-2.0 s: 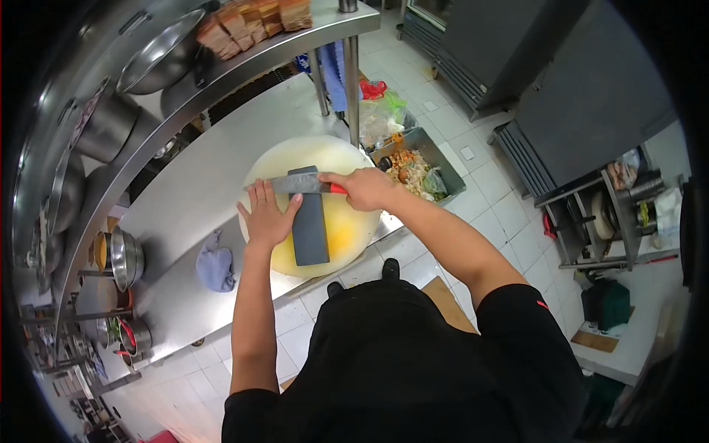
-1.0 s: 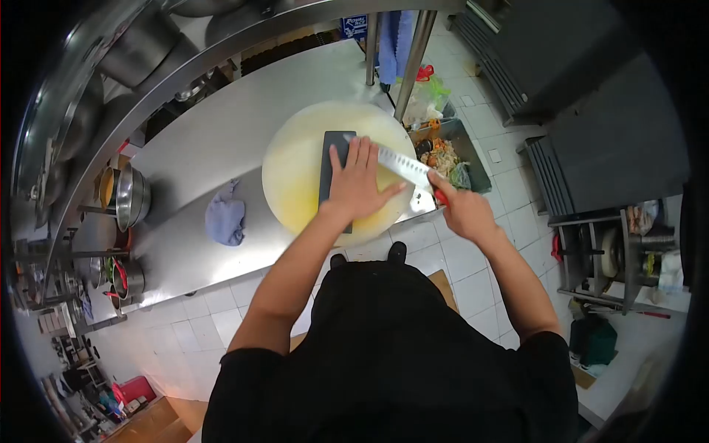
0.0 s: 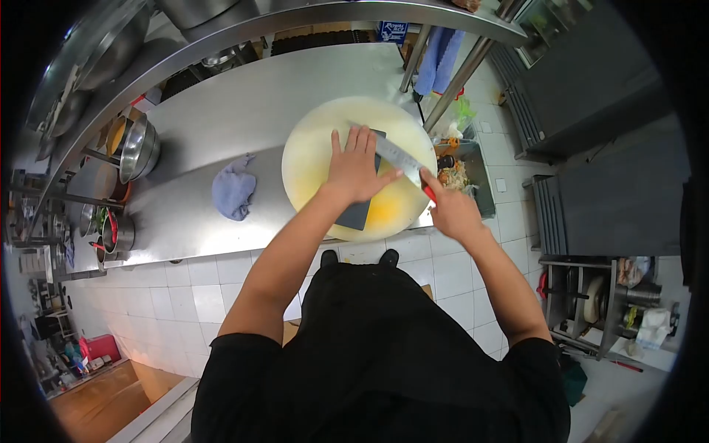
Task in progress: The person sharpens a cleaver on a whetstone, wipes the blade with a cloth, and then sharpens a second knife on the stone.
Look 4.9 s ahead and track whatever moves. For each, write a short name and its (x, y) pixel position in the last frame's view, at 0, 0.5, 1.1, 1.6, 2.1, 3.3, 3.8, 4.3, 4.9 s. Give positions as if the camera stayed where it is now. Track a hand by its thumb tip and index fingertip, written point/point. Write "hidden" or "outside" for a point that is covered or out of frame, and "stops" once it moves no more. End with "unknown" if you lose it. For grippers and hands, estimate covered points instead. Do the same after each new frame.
red-handled kitchen knife: (398, 157) (367, 149) (353, 186) (376, 177) (405, 191) (349, 187) (398, 188) (385, 185) (353, 166)
left hand: (401, 172)/(369, 128) (369, 164)/(334, 125) (352, 216)/(314, 174) (372, 205)/(341, 157) (404, 219)/(376, 166) (360, 224)/(333, 179) (396, 223)/(383, 176) (386, 224)/(374, 180) (357, 195)/(332, 157)
right hand: (439, 203)/(425, 166) (412, 187)/(395, 153) (406, 212)/(382, 184) (424, 208)/(403, 178) (451, 235)/(435, 199) (415, 207)/(384, 179) (449, 223)/(427, 188) (435, 219)/(417, 186) (405, 189)/(380, 159)

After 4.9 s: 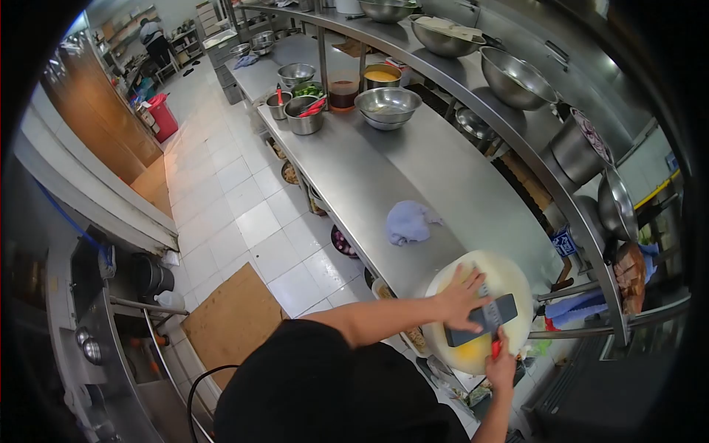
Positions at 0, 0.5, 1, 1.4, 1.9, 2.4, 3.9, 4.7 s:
red-handled kitchen knife: (490, 311) (495, 334) (497, 352) (487, 356) (487, 323) (475, 326) (471, 335) (508, 342)
left hand: (478, 328)/(489, 294) (479, 351)/(498, 320) (481, 365)/(503, 336) (469, 372)/(491, 346) (474, 340)/(492, 308) (462, 345)/(481, 309) (461, 349)/(482, 317) (494, 356)/(514, 327)
right hand: (490, 353)/(502, 325) (489, 380)/(504, 351) (485, 395)/(501, 371) (470, 405)/(489, 376) (476, 371)/(493, 345) (467, 373)/(481, 346) (461, 381)/(478, 354) (486, 389)/(509, 364)

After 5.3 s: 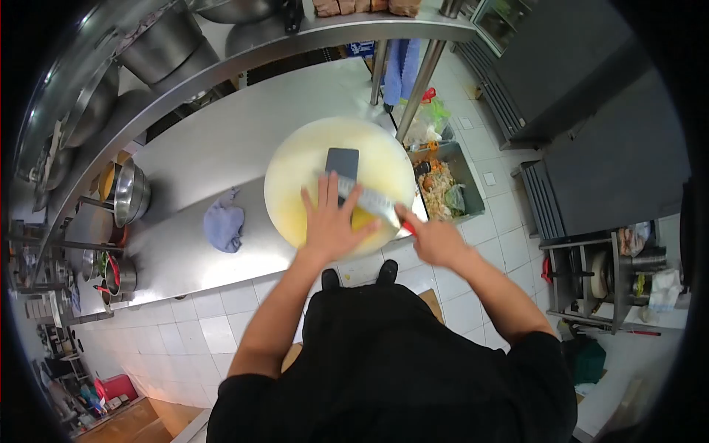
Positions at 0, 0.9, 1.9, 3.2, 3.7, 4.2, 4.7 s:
red-handled kitchen knife: (370, 199) (335, 159) (379, 171) (376, 224) (375, 226) (351, 199) (354, 167)
left hand: (377, 224)/(357, 184) (341, 170)/(317, 144) unknown
right hand: (421, 239)/(400, 204) (383, 186)/(361, 157) (424, 211)/(406, 177) (428, 259)/(407, 225) (420, 270)/(404, 235) (392, 239)/(377, 202) (396, 210)/(382, 177)

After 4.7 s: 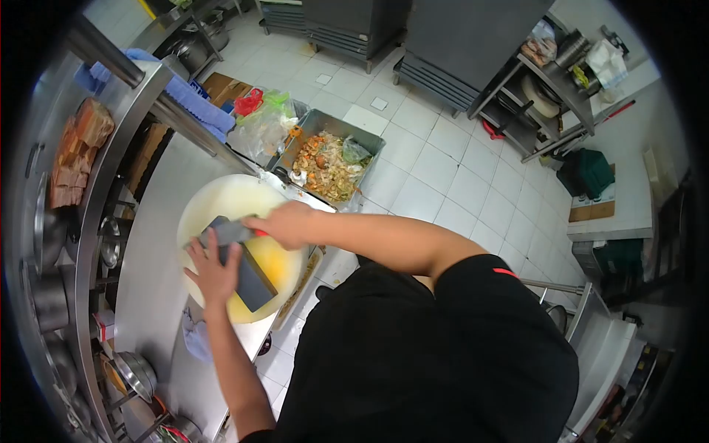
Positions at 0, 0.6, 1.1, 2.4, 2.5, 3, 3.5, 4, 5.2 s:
red-handled kitchen knife: (225, 234) (275, 255) (218, 250) (271, 245) (247, 222) (213, 241) (217, 249) (298, 289) (245, 231)
left hand: (237, 245)/(209, 228) (293, 274)/(256, 246) (234, 260)/(202, 246) (295, 261)/(252, 238) (266, 234)/(228, 214) (228, 248)/(195, 237) (234, 255)/(198, 247) (311, 303)/(266, 283) (272, 230)/(225, 220)
right hand: (282, 235)/(248, 222) (346, 259)/(302, 241) (274, 242)/(241, 232) (343, 238)/(300, 225) (310, 220)/(268, 206) (266, 229)/(232, 221) (268, 232)/(236, 228) (364, 280)/(321, 268) (282, 236)/(262, 221)

